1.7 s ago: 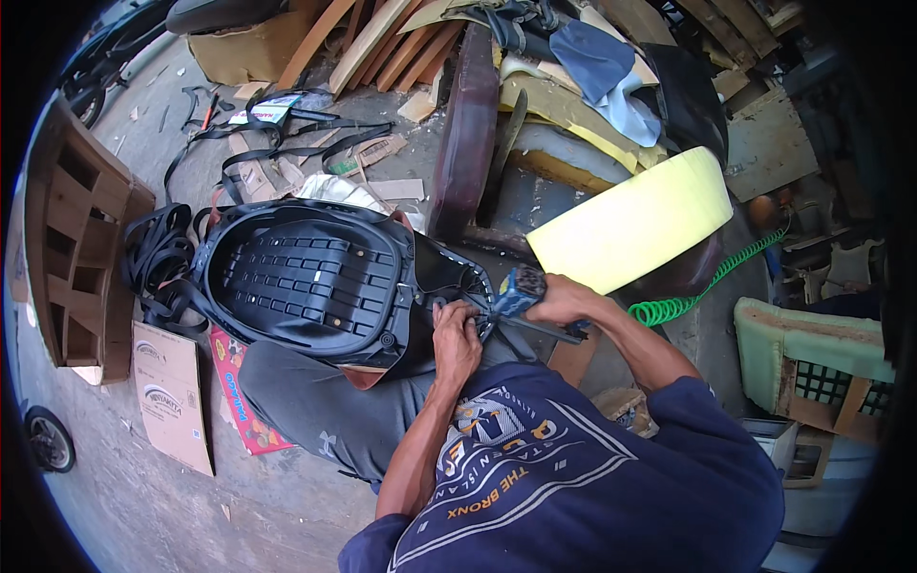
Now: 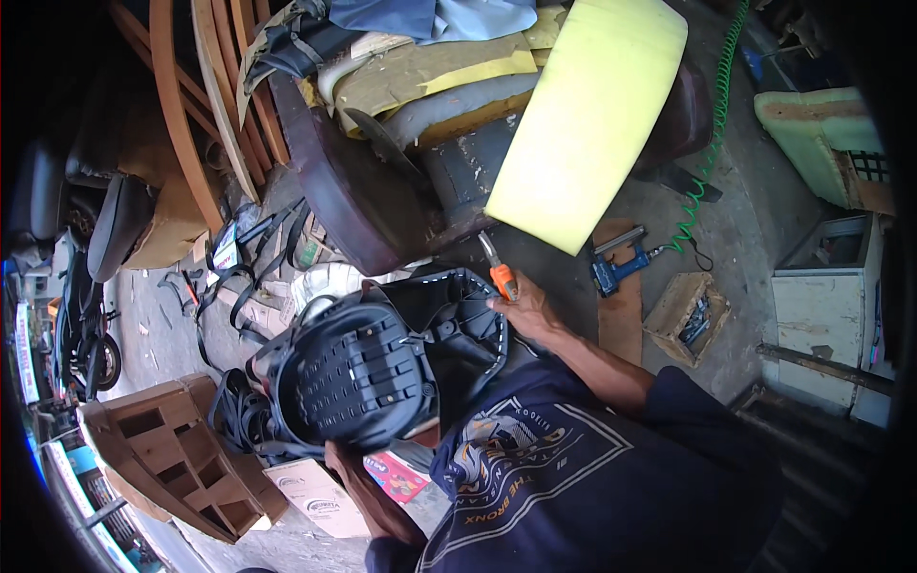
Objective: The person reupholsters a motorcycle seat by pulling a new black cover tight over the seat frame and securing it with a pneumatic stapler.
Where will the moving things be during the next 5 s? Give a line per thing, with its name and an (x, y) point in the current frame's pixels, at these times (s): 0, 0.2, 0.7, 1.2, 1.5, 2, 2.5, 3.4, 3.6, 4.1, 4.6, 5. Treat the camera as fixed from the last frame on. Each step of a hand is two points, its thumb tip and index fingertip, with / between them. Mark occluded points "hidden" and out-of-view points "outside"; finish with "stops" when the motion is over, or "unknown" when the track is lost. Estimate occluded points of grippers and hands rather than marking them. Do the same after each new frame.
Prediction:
motorcycle seat with black cover: (380, 367) (414, 395) (378, 438) (384, 436) (383, 434) (381, 435) (378, 441) (380, 438) (386, 442) stops
blue pneumatic stapler: (619, 266) (619, 266) (619, 266) (619, 266) (619, 266) (619, 266) (619, 266) (619, 266) (613, 264) (546, 281) (495, 332) (488, 346)
orange-handled pliers: (499, 269) (517, 234) (496, 298) (478, 325) (477, 323) (482, 318) (481, 316) (513, 275) stops
left hand: (352, 439)/(341, 438) (410, 497)/(412, 513) (476, 412)/(441, 391) (484, 410)/(466, 385) (485, 409)/(466, 384) (484, 408)/(467, 382) (487, 407)/(468, 382) (480, 325)/(456, 293) (506, 355)/(482, 323) (516, 366)/(499, 342) (514, 361)/(498, 339) (515, 363)/(505, 347)
right hand: (492, 297)/(502, 274) (499, 268)/(504, 252) (488, 318)/(497, 312) (478, 316)/(472, 333) (476, 314)/(472, 332) (480, 314)/(492, 336) (479, 306)/(484, 326) (590, 293)/(589, 273) (616, 287)/(605, 262) (576, 279)/(584, 273) (549, 315)/(562, 294) (546, 324)/(548, 302)

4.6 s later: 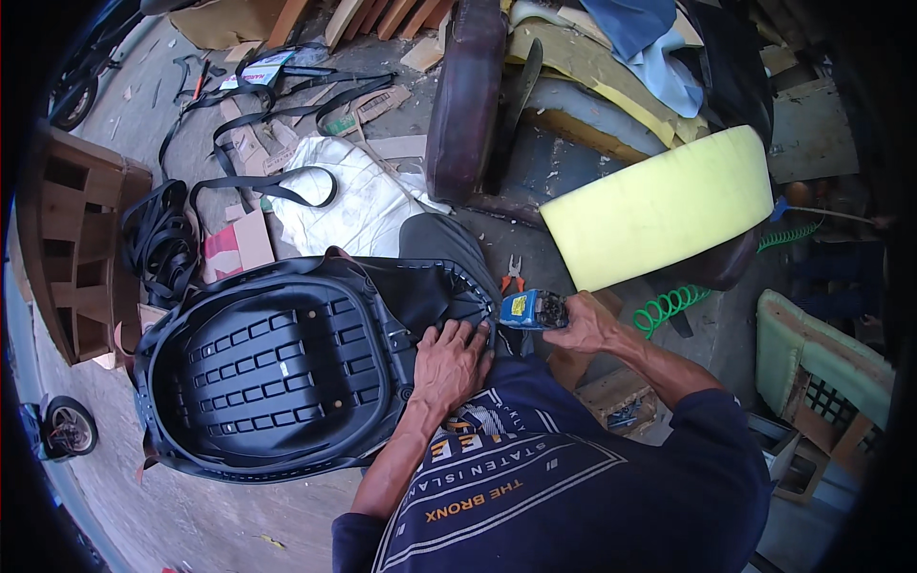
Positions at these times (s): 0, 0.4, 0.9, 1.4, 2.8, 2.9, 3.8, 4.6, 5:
motorcycle seat with black cover: (308, 364) (305, 364) (300, 363) (297, 365) (301, 369) (291, 368) (298, 404) (239, 443) outside
blue pneumatic stapler: (534, 311) (520, 320) (519, 319) (505, 318) hidden hidden (597, 396) hidden hidden
left hand: (488, 351)/(485, 322) (487, 354)/(485, 334) (487, 351)/(483, 344) (484, 350)/(481, 341) (343, 415)/(324, 395) (309, 442)/(284, 426) (303, 344)/(316, 340) outside outside
right hand: (547, 330)/(564, 320) (543, 335)/(550, 318) (544, 335)/(562, 323) (535, 325)/(544, 312) (434, 220)/(439, 241) (435, 232)/(439, 250) (418, 413)/(387, 401) (325, 391)/(233, 351) (359, 494)/(240, 459)

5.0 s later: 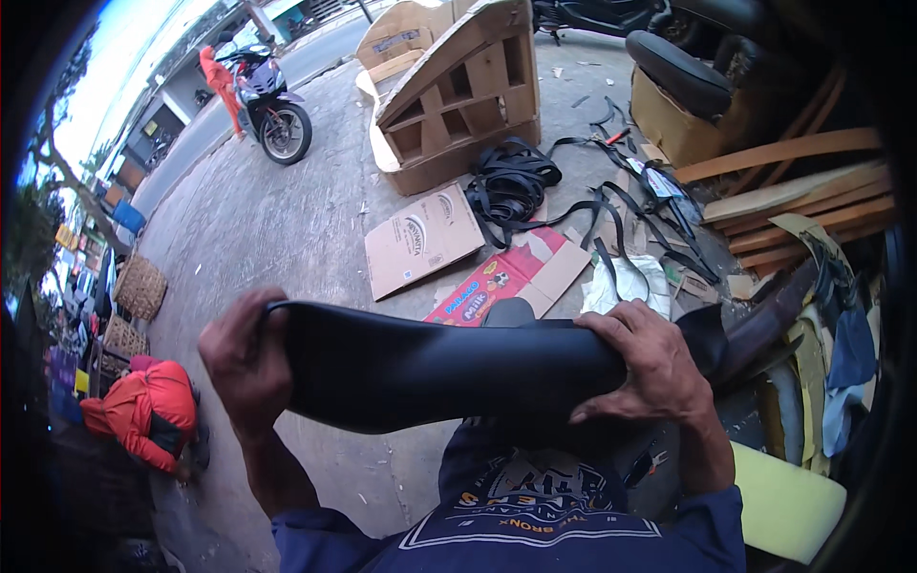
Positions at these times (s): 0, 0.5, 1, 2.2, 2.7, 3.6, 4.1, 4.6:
motorcycle seat with black cover: (480, 370) (390, 381) (405, 379) (480, 350) (502, 298) (594, 291) (547, 340) (538, 355)
blue pneumatic stapler: (648, 538) (648, 538) (648, 538) (648, 538) (648, 538) (648, 538) (648, 538) (643, 512)
left hand: (278, 304)/(281, 295) (334, 328)/(328, 308) (348, 305)/(348, 304) (414, 281)/(408, 296) (369, 228)/(365, 252) (500, 348)/(490, 304) (573, 428)/(577, 421) (572, 443)/(577, 427)
right hand: (579, 413)/(582, 316) (361, 350)/(363, 315) (365, 305)/(365, 302) (508, 241)/(508, 219) (472, 409)/(462, 376) (575, 285)/(591, 236) (627, 473)/(636, 470) (623, 533)/(638, 526)

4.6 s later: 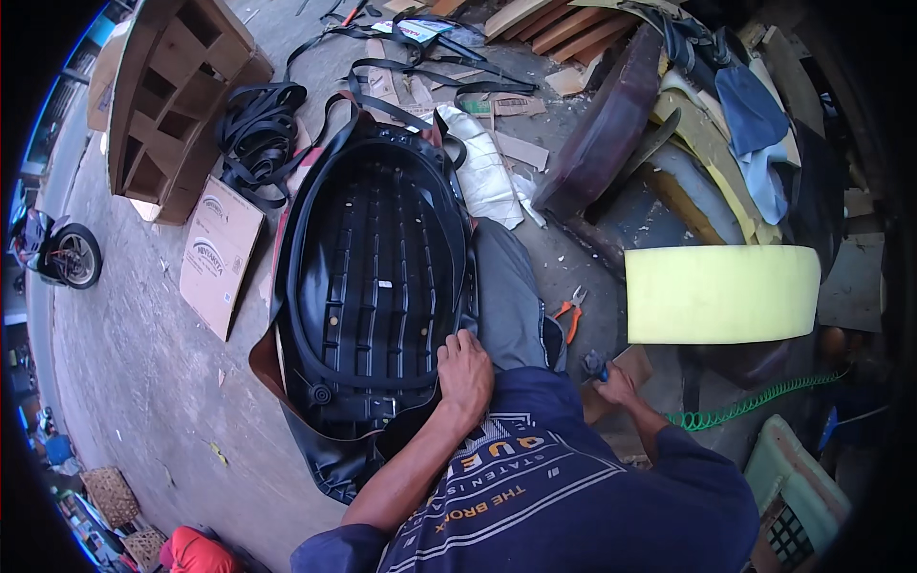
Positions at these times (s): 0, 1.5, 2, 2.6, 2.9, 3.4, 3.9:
blue pneumatic stapler: (599, 370) (444, 316) (481, 298) (459, 319) (447, 322) (457, 334) (433, 336)
left hand: (474, 353)/(467, 333) (474, 371)/(467, 364) (478, 361)/(443, 359) (448, 363)/(443, 362) (448, 362)/(440, 362) (453, 359)/(438, 353) (451, 352)/(442, 354)
right hand: (597, 381)/(607, 364) (475, 314)/(489, 303) (497, 310)/(518, 304) (483, 328)/(508, 317) (477, 327)/(498, 314) (480, 342)/(506, 327) (464, 335)/(483, 318)

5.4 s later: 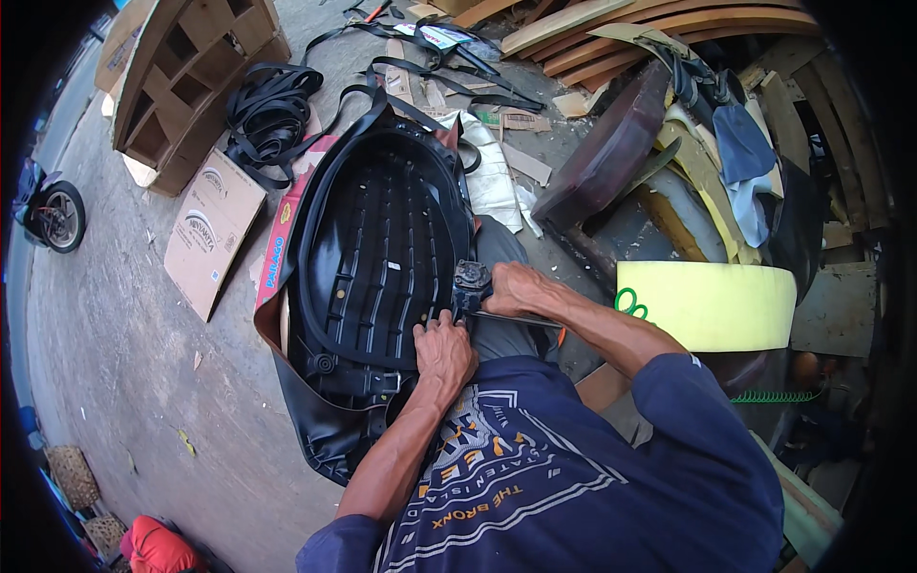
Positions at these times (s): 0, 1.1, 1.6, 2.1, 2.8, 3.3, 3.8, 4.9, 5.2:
motorcycle seat with black cover: (378, 286) (415, 267) (414, 271) (414, 276) (416, 272) (415, 270) (420, 268) (413, 263) (413, 262)
blue pneumatic stapler: (477, 288) (580, 286) (555, 338) (520, 340) (519, 323) (535, 309) (519, 289) (523, 261) (501, 261)
left hand: (463, 339)/(457, 330) (510, 312)/(469, 290) (492, 307)/(459, 302) (500, 310)/(471, 304) (494, 305)/(474, 292) (494, 287)/(473, 274) (494, 272)/(482, 266) (494, 282)/(473, 269) (477, 282)/(470, 270)
right hand: (492, 296)/(505, 287) (576, 305)/(585, 304) (558, 354)/(562, 341) (535, 346)/(540, 336) (536, 325)/(541, 317) (548, 321)/(556, 312) (544, 302)/(556, 298) (538, 275)/(557, 264) (527, 274)/(541, 265)

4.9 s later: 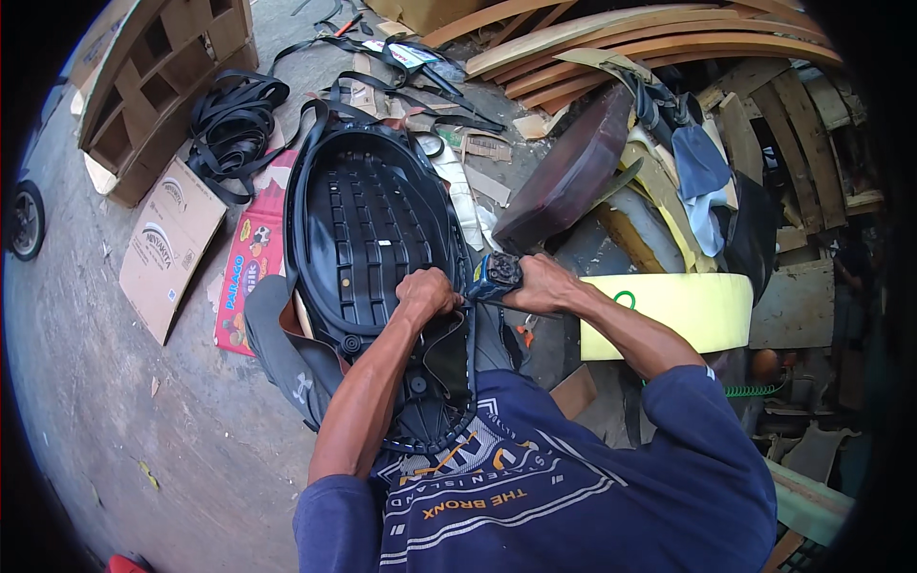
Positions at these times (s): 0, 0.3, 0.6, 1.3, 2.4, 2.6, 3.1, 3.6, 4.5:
motorcycle seat with black cover: (378, 284) (379, 282) (372, 282) (367, 273) (356, 267) (368, 256) (416, 238) (438, 226) (417, 230)
blue pneumatic stapler: (497, 278) (475, 278) (474, 275) (556, 374) (576, 366) stops
orange-handled pliers: (526, 334) (526, 334) (526, 334) (526, 334) (515, 324) (490, 308) (457, 314) (445, 317) (446, 311)
left hand: (461, 301)/(438, 289) (443, 302)/(435, 290) (434, 303)/(426, 296) (441, 288)/(425, 293) (291, 219)/(281, 204) (311, 202)/(287, 172) (374, 197)/(342, 144) (416, 203)/(381, 139) (387, 215)/(338, 147)
right hand: (509, 292)/(525, 281) (498, 291)/(510, 282) (493, 292)/(506, 280) (540, 381)/(552, 364) (495, 333)/(518, 319) (490, 329)/(496, 312) (457, 318)/(465, 316) (444, 322)/(450, 313) (446, 315)/(453, 310)

